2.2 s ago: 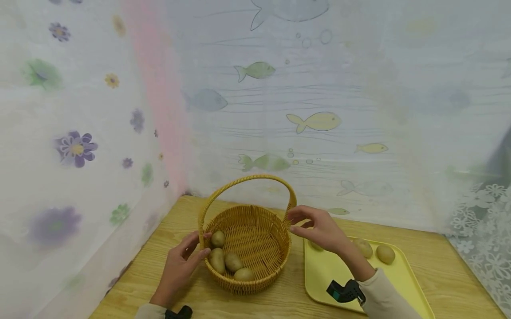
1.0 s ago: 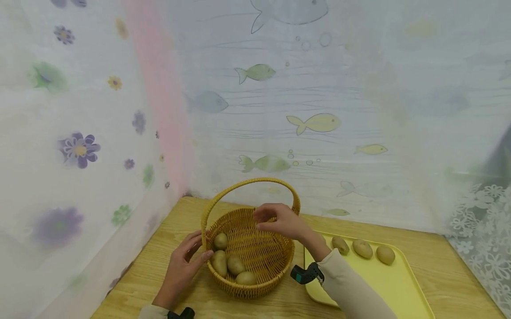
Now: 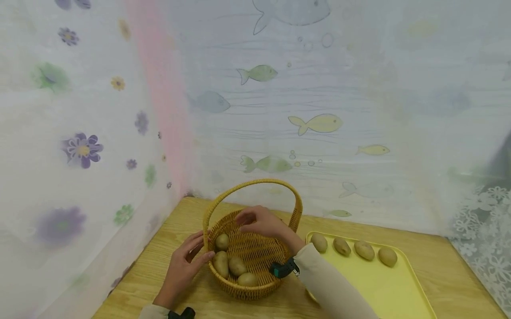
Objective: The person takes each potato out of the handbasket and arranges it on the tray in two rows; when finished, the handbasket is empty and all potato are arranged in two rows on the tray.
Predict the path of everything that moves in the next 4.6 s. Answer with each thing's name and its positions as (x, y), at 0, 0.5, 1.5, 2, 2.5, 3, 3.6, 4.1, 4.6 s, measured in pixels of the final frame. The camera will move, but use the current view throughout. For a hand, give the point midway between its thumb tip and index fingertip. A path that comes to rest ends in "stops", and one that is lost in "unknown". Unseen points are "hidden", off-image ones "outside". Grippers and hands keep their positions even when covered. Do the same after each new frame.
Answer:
small round potato: (223, 241) (223, 241) (228, 244) (234, 246) (239, 242) (239, 240) (239, 228) (243, 222) (245, 221)
right hand: (234, 225) (229, 230) (225, 241) (228, 248) (232, 246) (233, 242) (232, 229) (235, 223) (239, 222)

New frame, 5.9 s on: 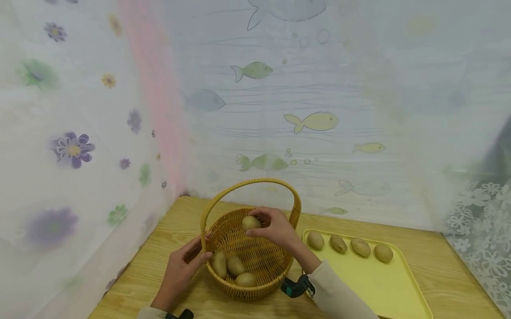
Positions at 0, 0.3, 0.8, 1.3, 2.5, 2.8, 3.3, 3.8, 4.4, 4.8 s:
small round potato: (251, 223) (254, 223) (259, 225) (268, 225) (282, 228) (287, 230) (294, 232) (303, 237) (311, 241) (315, 246)
right hand: (244, 224) (247, 224) (253, 225) (262, 225) (276, 226) (281, 228) (289, 231) (296, 235) (304, 240) (309, 243)

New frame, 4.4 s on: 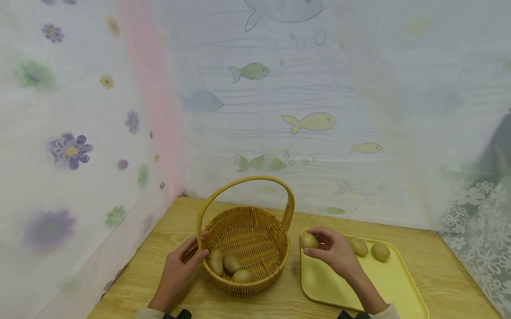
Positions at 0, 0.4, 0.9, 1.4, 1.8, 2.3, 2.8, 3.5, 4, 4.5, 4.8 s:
small round potato: (309, 241) (313, 246) (317, 251) (315, 255) (314, 258) stops
right hand: (302, 240) (307, 243) (311, 248) (309, 252) (308, 255) (308, 257) (307, 257) (309, 251) (304, 239) (290, 236) (278, 240)

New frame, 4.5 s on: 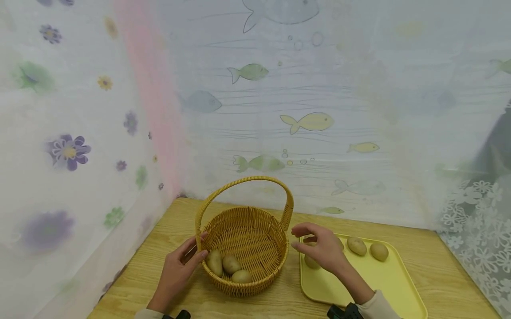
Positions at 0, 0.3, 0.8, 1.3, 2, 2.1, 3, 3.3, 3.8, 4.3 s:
slender oblong potato: (215, 261) (215, 261) (215, 261) (215, 261) (215, 261) (215, 261) (215, 261) (215, 261) (218, 243) (222, 242)
large oblong potato: (241, 276) (241, 276) (241, 276) (238, 277) (213, 258) stops
right hand: (289, 236) (277, 240) (255, 254) (244, 277) (238, 253) (239, 246) (222, 230) (221, 232) (218, 237) (219, 240)

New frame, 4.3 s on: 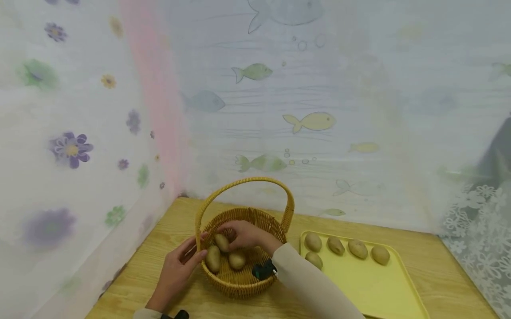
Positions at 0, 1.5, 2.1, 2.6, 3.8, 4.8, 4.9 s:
slender oblong potato: (222, 242) (224, 230) (228, 230) (231, 226) (238, 228) (245, 225) (246, 225)
right hand: (219, 241) (224, 232) (229, 229) (231, 227) (239, 227) (246, 225) (247, 225)

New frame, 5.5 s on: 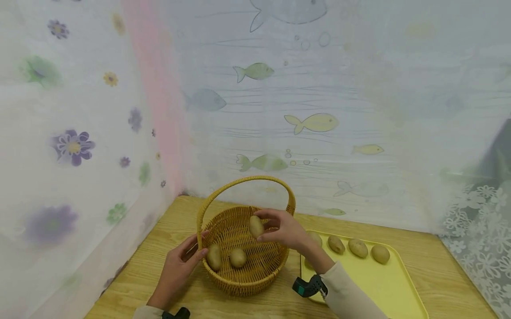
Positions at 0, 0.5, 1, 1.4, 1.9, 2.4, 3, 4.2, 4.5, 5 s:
slender oblong potato: (256, 227) (262, 229) (270, 231) (279, 233) (287, 232) (294, 233) (312, 239) (329, 246) (334, 248) (341, 254)
right hand: (253, 226) (259, 227) (267, 230) (275, 231) (283, 231) (291, 230) (308, 236) (326, 243) (331, 245) (336, 250)

